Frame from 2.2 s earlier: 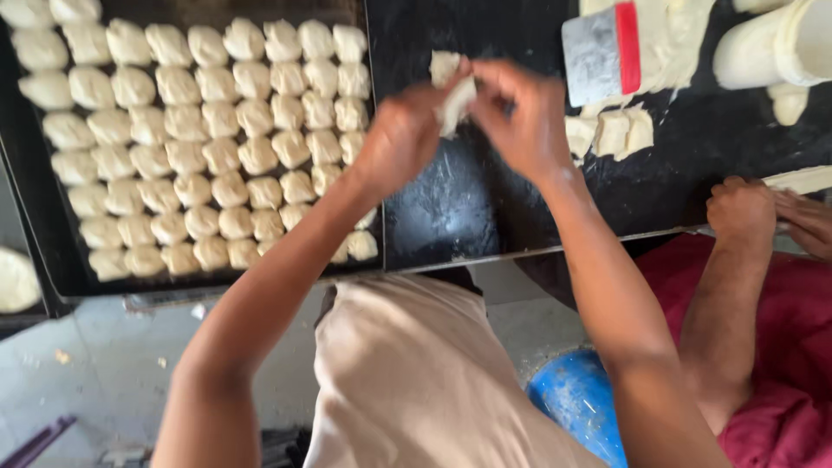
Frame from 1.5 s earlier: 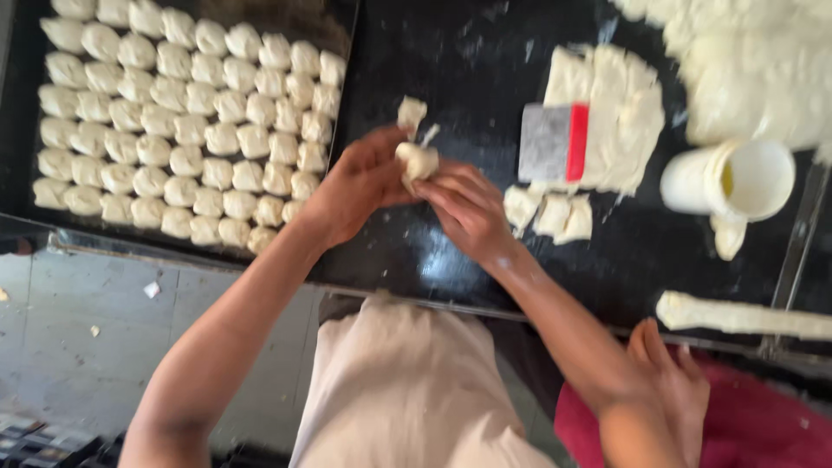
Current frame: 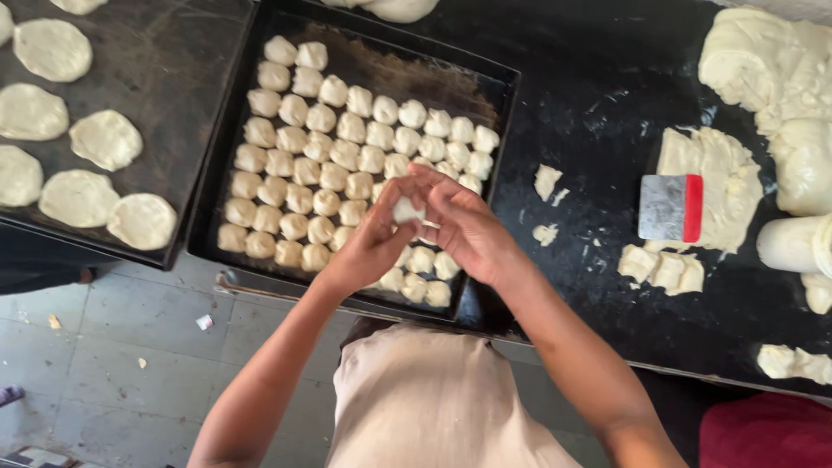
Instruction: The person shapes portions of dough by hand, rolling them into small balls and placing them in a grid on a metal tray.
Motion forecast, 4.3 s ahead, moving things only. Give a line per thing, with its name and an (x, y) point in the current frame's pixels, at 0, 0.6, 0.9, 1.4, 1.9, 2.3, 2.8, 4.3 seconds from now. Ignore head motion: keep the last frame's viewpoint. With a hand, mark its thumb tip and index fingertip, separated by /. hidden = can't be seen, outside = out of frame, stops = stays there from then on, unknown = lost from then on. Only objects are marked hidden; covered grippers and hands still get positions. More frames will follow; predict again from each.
small dough portion: (408, 211) (351, 67) (319, 50) (356, 69) stops
small dough portion: (637, 263) (637, 263) (637, 263) (562, 247) (568, 267) (552, 267) (473, 251) (389, 79)
small dough portion: (667, 272) (667, 272) (667, 272) (667, 272) (667, 272) (667, 272) (667, 272) (585, 256)
left hand: (418, 215)/(422, 174) (336, 71)/(337, 45) (368, 98)/(376, 69) (566, 244)/(576, 231) (567, 285)/(571, 268) (537, 253)/(534, 248) (476, 259)/(484, 225) (591, 263)/(598, 242)
right hand: (424, 192)/(427, 140) (411, 98)/(392, 81) (573, 247)/(577, 230) (569, 277)/(584, 254) (584, 293)/(585, 271) (567, 292)/(579, 243) (480, 248)/(482, 200) (609, 273)/(623, 257)

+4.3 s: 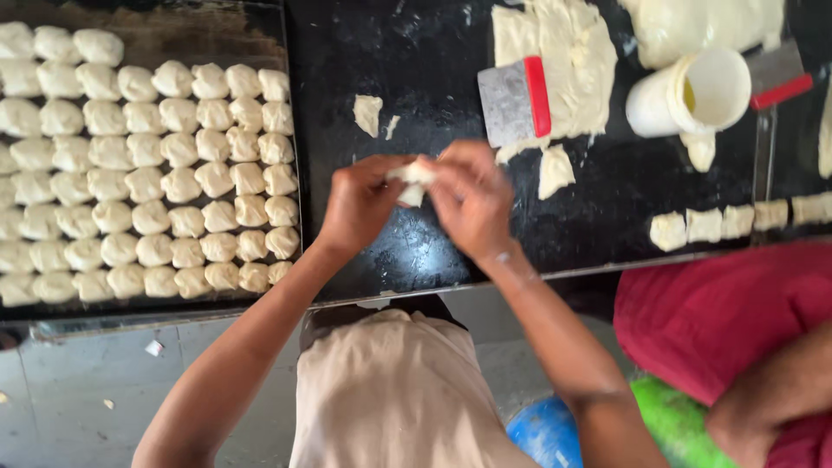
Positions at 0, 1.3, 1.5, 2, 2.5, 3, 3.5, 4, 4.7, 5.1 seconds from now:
small dough portion: (413, 179) (322, 175) (312, 193) (157, 150) (136, 46) stops
small dough portion: (555, 170) (555, 170) (555, 170) (555, 170) (555, 170) (569, 151) (421, 189) (416, 201) (377, 196) (315, 182)
left hand: (408, 187)/(416, 160) (324, 203)/(318, 171) (302, 203)/(299, 180) (128, 148)/(145, 108) (113, 40)/(118, 28) (354, 133)/(365, 103) (422, 202)/(428, 168) (407, 236)/(420, 205) (364, 222)/(356, 200) (272, 211)/(287, 168)
right hand: (422, 192)/(420, 170) (382, 228)/(383, 185) (319, 212)/(313, 195) (168, 166)/(144, 125) (206, 71)/(186, 55) (565, 168)/(570, 143) (443, 223)/(447, 187) (432, 221)/(434, 198) (384, 233)/(384, 194) (268, 208)/(259, 179)

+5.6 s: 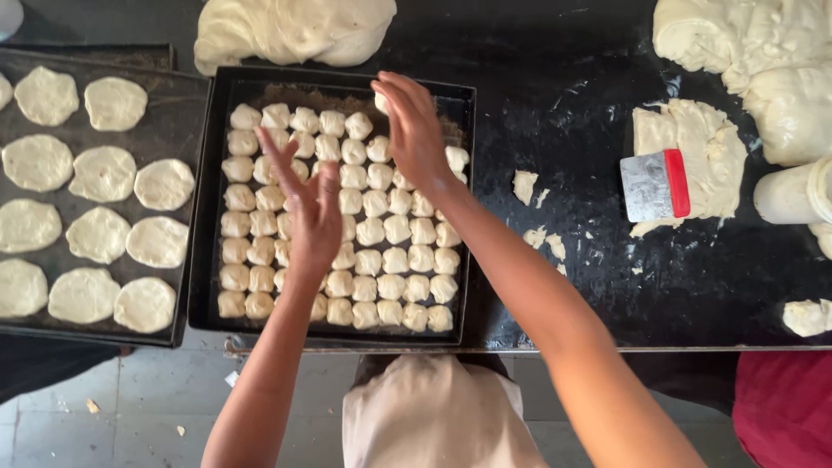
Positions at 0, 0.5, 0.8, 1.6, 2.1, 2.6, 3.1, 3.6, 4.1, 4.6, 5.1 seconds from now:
dough scraper with red handle: (654, 186) (626, 159) (640, 142) (735, 131) (735, 131) (735, 131) (735, 131) (735, 131) (735, 131) (735, 131) (682, 139)
small dough portion: (383, 101) (389, 124) stops
long dough strip: hidden hidden hidden (709, 213) (721, 255) (724, 268) (751, 256) (714, 258) (693, 255) (685, 250) (685, 250)
dough scraps: (545, 241) (545, 241) (544, 219) (541, 155) (532, 185) stops
left hand: (330, 174)/(272, 140) (391, 180)/(393, 160) (551, 255)/(564, 224) (536, 190)/(540, 159) (590, 265)/(599, 232) (610, 262)/(607, 233) (592, 266)/(593, 218) (528, 263)/(546, 224) (489, 256)/(513, 232) (502, 276)/(511, 247) (493, 284)/(513, 263)
right hand: (388, 117)/(376, 90) (598, 159)/(627, 131) (644, 134)/(678, 114) (584, 281)/(591, 244) (671, 270)/(660, 242) (640, 254)/(637, 232) (656, 264)/(710, 225) (597, 278)/(632, 232) (508, 293)/(530, 234) (657, 140)/(683, 126) (677, 131)/(711, 103)

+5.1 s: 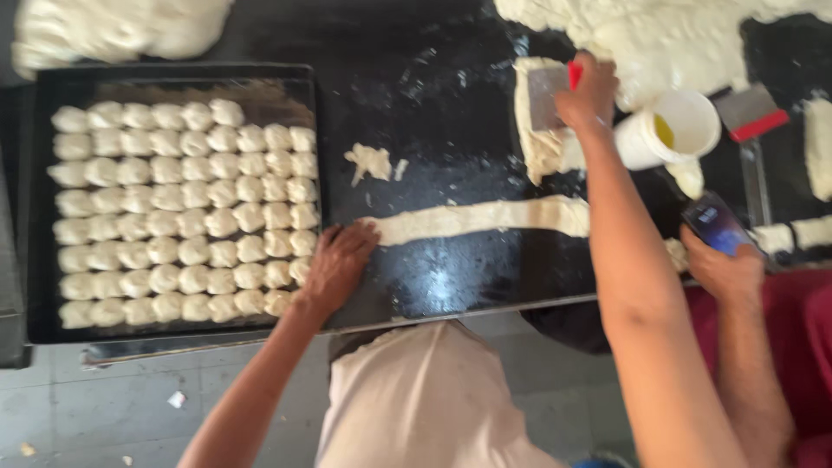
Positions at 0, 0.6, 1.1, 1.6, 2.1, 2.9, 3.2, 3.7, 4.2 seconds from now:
dough scraper with red handle: (555, 96) (424, 163) (435, 201) (521, 180) (558, 204) (519, 138) stops
small dough portion: hidden hidden (374, 220) (355, 188) (405, 226) (410, 216) (422, 228) (329, 165) (359, 157)
left hand: (358, 257)/(376, 234) (364, 248)/(380, 223) (369, 242)/(380, 226) (357, 202)/(352, 191) (407, 231)/(399, 207) (397, 240)/(392, 206) (398, 239)/(407, 215) (326, 171)/(328, 147) (351, 157)/(353, 140)
right hand: (551, 89)/(581, 57) (428, 175)/(444, 166) (442, 189)/(466, 175) (507, 185)/(529, 174) (561, 183)/(587, 173) (409, 253)/(397, 237) (424, 242)/(420, 224) (369, 180)/(359, 159) (374, 191)/(373, 185)

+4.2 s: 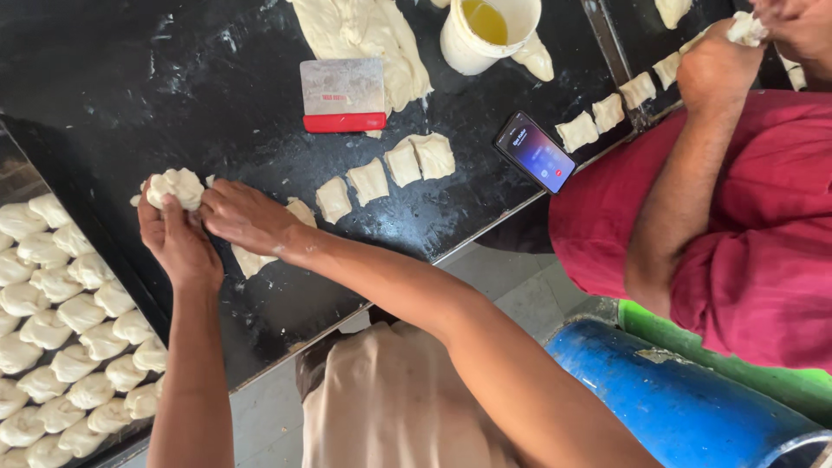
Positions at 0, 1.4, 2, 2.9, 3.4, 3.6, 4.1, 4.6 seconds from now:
small dough portion: (174, 190) (202, 287) (106, 324) outside (42, 194) outside (7, 199) (7, 199)
small dough portion: (251, 259) (251, 259) (251, 259) (251, 259) (251, 259) (243, 213) (271, 231) (232, 249)
left hand: (162, 194)/(155, 173) (205, 295)/(188, 291) (134, 329)/(112, 326) outside (32, 200)/(21, 173) (2, 173)/outside (234, 256)/(221, 201) (238, 252)/(241, 240)
right hand: (213, 219)/(210, 213) (202, 306)/(208, 296) (112, 316)/(88, 304) outside (78, 251)/(67, 234) (225, 247)/(221, 229) (269, 244)/(254, 232) (253, 270)/(220, 259)

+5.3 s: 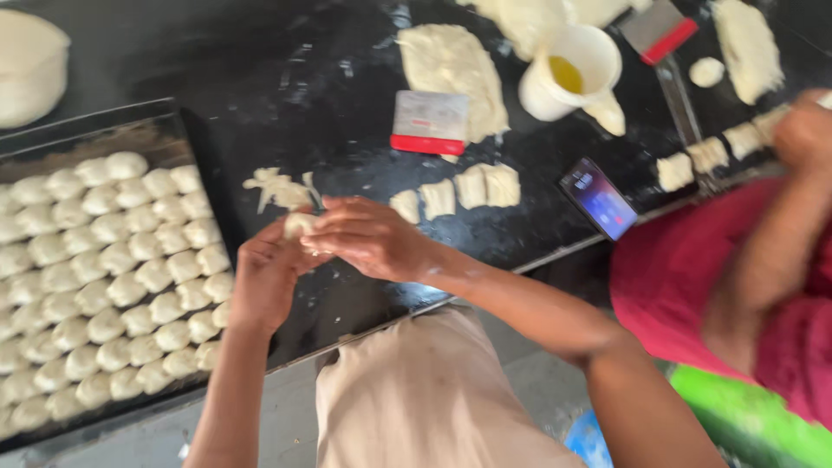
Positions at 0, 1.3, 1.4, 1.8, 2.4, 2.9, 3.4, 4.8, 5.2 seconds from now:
small dough portion: (300, 226) (235, 234) (210, 242) (179, 271) (137, 209) (155, 183) hidden (173, 166) (173, 166)
small dough portion: (359, 213) (359, 213) (359, 213) (359, 213) (359, 213) (359, 213) (359, 213) (378, 233) (285, 227)
left hand: (300, 226)/(313, 209) (223, 239)/(228, 215) (201, 247)/(198, 217) (167, 269)/(187, 238) (53, 349)/(62, 316) (125, 291)/(132, 274) (179, 155)/(164, 136) (363, 252)/(371, 222) (305, 227)/(293, 210)
right hand: (326, 232)/(309, 214) (249, 294)/(250, 282) (249, 301)/(244, 281) (148, 259)/(114, 248) (148, 227)/(128, 208) (156, 170)/(157, 169) (395, 247)/(391, 230) (377, 235)/(370, 205) (357, 284)/(354, 281)

